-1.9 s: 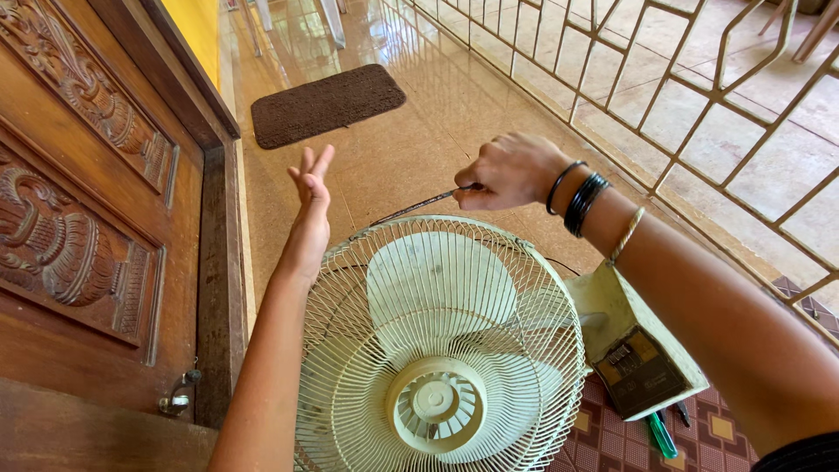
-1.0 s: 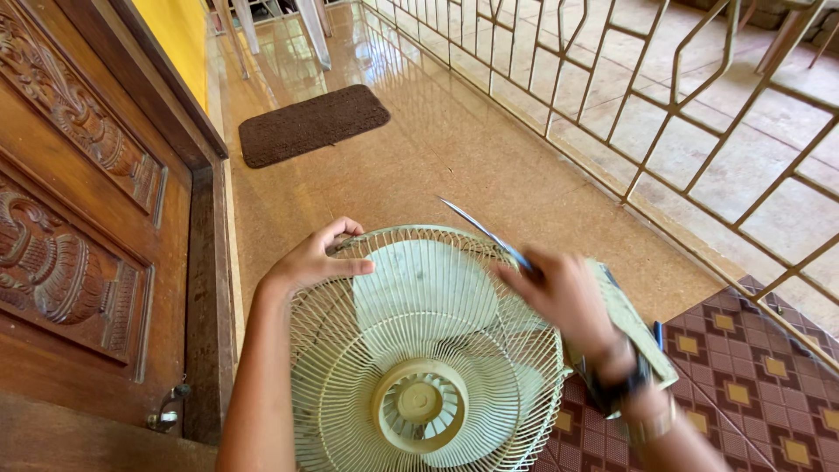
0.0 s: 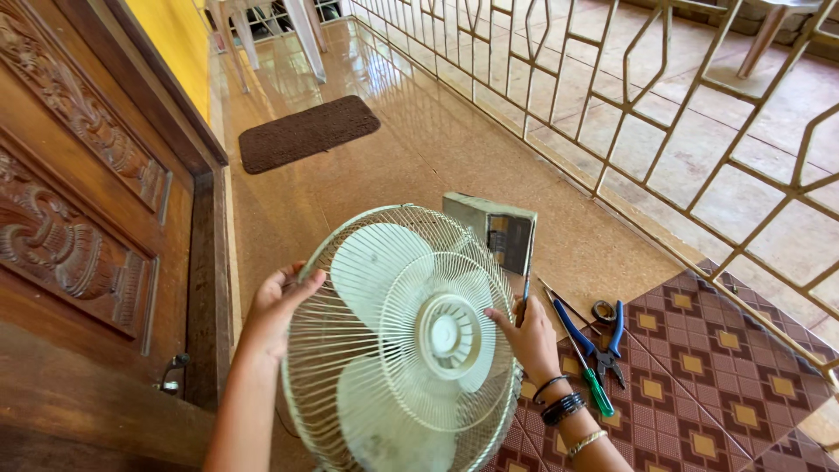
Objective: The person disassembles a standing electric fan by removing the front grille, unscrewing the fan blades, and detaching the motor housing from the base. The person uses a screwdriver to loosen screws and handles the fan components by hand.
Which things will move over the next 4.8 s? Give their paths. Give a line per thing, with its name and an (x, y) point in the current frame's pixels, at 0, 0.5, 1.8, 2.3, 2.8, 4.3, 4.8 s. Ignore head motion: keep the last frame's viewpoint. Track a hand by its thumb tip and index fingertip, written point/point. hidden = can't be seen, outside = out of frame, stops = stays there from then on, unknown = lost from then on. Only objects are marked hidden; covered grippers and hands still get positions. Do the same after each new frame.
pale green electric fan: (413, 334) (435, 335) (378, 334) (372, 323) (374, 331) (379, 345) (418, 341)
screwdriver with bluish shaft: (526, 286) (510, 230) (324, 218) (333, 204) (334, 225) (417, 225) (509, 220)
left hand: (321, 280)/(313, 271) (337, 312)/(326, 288) (342, 301)/(310, 273) (342, 296)/(316, 280) (341, 310)/(317, 291) (323, 311)/(314, 293) (396, 373)/(327, 315)
right hand: (484, 314)/(519, 317) (491, 280)/(522, 271) (298, 185)/(341, 163) (314, 160)/(360, 146) (311, 185)/(351, 165) (435, 221)/(477, 235) (500, 251)/(507, 263)

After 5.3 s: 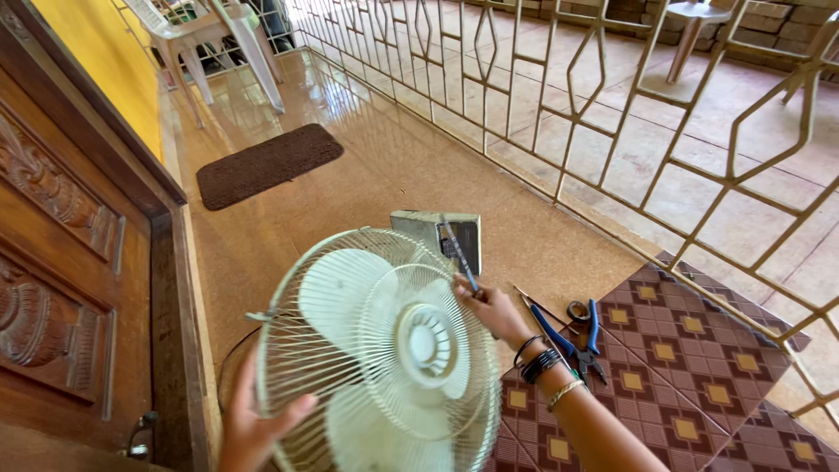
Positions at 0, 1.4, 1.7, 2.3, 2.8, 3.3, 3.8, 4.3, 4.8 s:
pale green electric fan: (387, 347) (341, 367) (341, 367) (342, 376) (345, 371) (341, 369) (340, 369) (346, 370) (344, 380)
screwdriver with bluish shaft: (461, 260) (539, 309) (517, 344) (466, 304) (458, 292) (458, 288) (443, 294) (475, 309) (488, 327)
left hand: (309, 402)/(282, 339) (232, 294)/(186, 273) (368, 251)/(354, 232) (385, 250)/(387, 257) (385, 253)/(387, 258) (384, 249)/(381, 221) (382, 224)/(362, 193) (399, 260)/(406, 257) (410, 260)/(398, 262)
right hand: (458, 294)/(456, 280) (526, 337)/(538, 306) (533, 372)/(543, 350) (474, 324)/(462, 294) (473, 313)/(458, 288) (472, 308)/(455, 285) (449, 314)/(444, 283) (483, 343)/(487, 321) (494, 359)/(494, 334)

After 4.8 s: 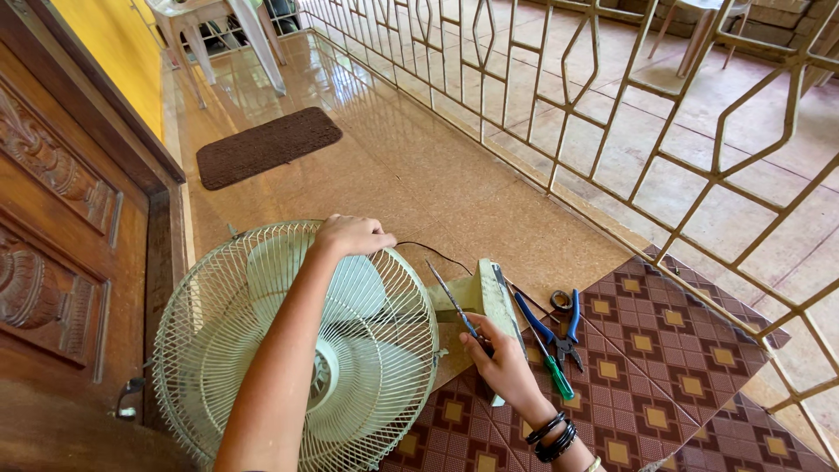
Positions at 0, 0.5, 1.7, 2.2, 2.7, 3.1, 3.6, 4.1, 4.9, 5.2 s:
screwdriver with bluish shaft: (458, 307) (543, 288) hidden (540, 395) stops
left hand: (391, 242)/(380, 243) (396, 222)/(390, 210) (332, 338)/(324, 328) (174, 363)/(145, 379) (170, 375)/(159, 382) (159, 381)/(159, 391) (170, 378)/(157, 396) (180, 373)/(168, 394) (203, 458)/(213, 456) (207, 456)/(212, 451)
right hand: (463, 338)/(466, 315) (538, 321)/(547, 300) (509, 318)/(510, 300) (400, 324)/(435, 278) (402, 333)/(435, 282) (399, 343)/(433, 286) (407, 334)/(432, 285) (419, 331)/(440, 287) (454, 354)/(448, 341) (460, 347)/(453, 338)

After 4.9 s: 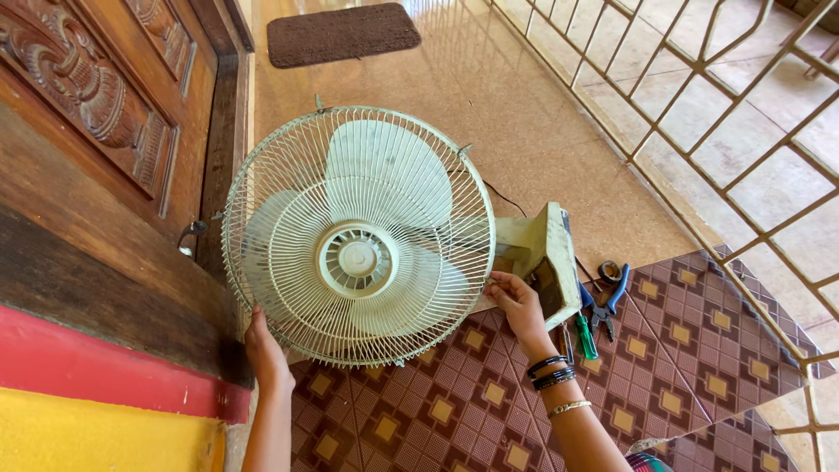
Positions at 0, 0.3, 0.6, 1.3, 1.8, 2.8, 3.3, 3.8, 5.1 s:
pale green electric fan: (367, 246) (370, 244) (370, 247) (388, 235) (382, 238) (383, 249) (377, 247) stops
left hand: (255, 310)/(258, 313) (258, 310)/(258, 309) (256, 306)/(257, 305) (251, 327)/(277, 318) (277, 330)/(283, 319) (240, 194)/(225, 203) (245, 188)/(231, 213) (248, 176)/(238, 209) (304, 127)/(270, 141)
right hand: (493, 287)/(489, 274) (501, 281)/(494, 272) (499, 287)/(496, 278) (491, 304)/(489, 297) (484, 317)/(479, 309) (485, 266)/(510, 245) (483, 249)/(502, 234) (480, 234)/(496, 222) (467, 157)/(466, 143)

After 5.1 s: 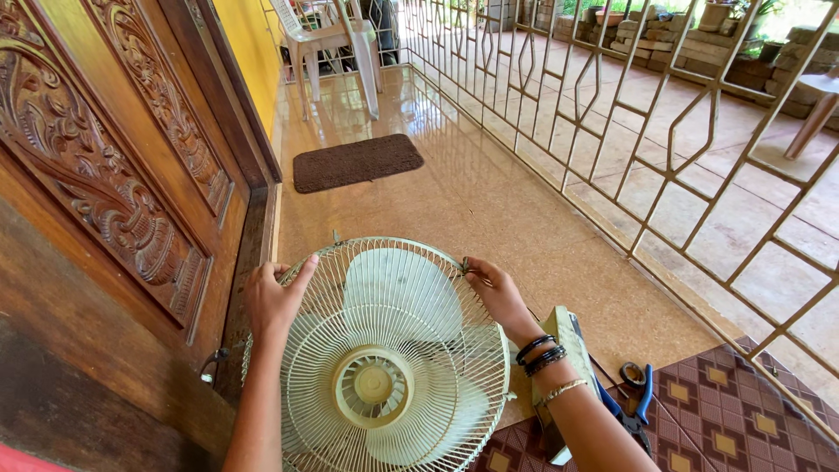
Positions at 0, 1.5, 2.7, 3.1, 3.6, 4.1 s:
pale green electric fan: (383, 364) (387, 369) (390, 371) (390, 378) stops
left hand: (316, 259)/(285, 270) (287, 290)/(265, 295) (284, 294)/(264, 307) (286, 303)/(260, 318) (285, 307)/(255, 318) (295, 312)/(260, 317)
right hand: (467, 275)/(465, 261) (487, 308)/(485, 292) (511, 424)/(507, 423) (506, 468)/(515, 425) outside/(500, 444) (493, 466)/(498, 451)

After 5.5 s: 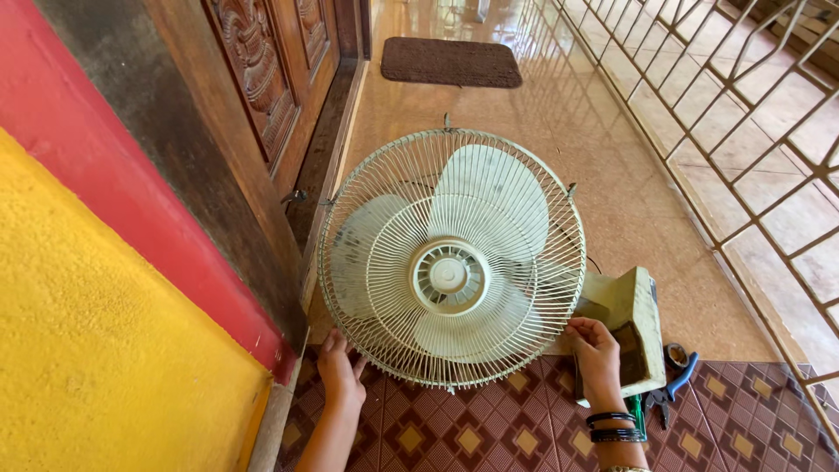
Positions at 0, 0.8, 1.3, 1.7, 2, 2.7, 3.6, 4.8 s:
pale green electric fan: (454, 265) (456, 264) (463, 255) (478, 244) (473, 247) (472, 246) (473, 243) (460, 240)
left hand: (340, 334)/(341, 324) (347, 324)/(346, 322) (351, 308)/(349, 302) (357, 270)/(361, 271) (357, 273)/(359, 271) (434, 343)/(383, 311) (469, 350)/(387, 300) (459, 343)/(378, 306)
right hand: (571, 330)/(571, 321) (571, 324)/(564, 315) (578, 320)/(567, 317) (594, 296)/(577, 303) (602, 287)/(586, 293) (494, 373)/(524, 339) (505, 364)/(512, 362) (596, 294)/(589, 283)

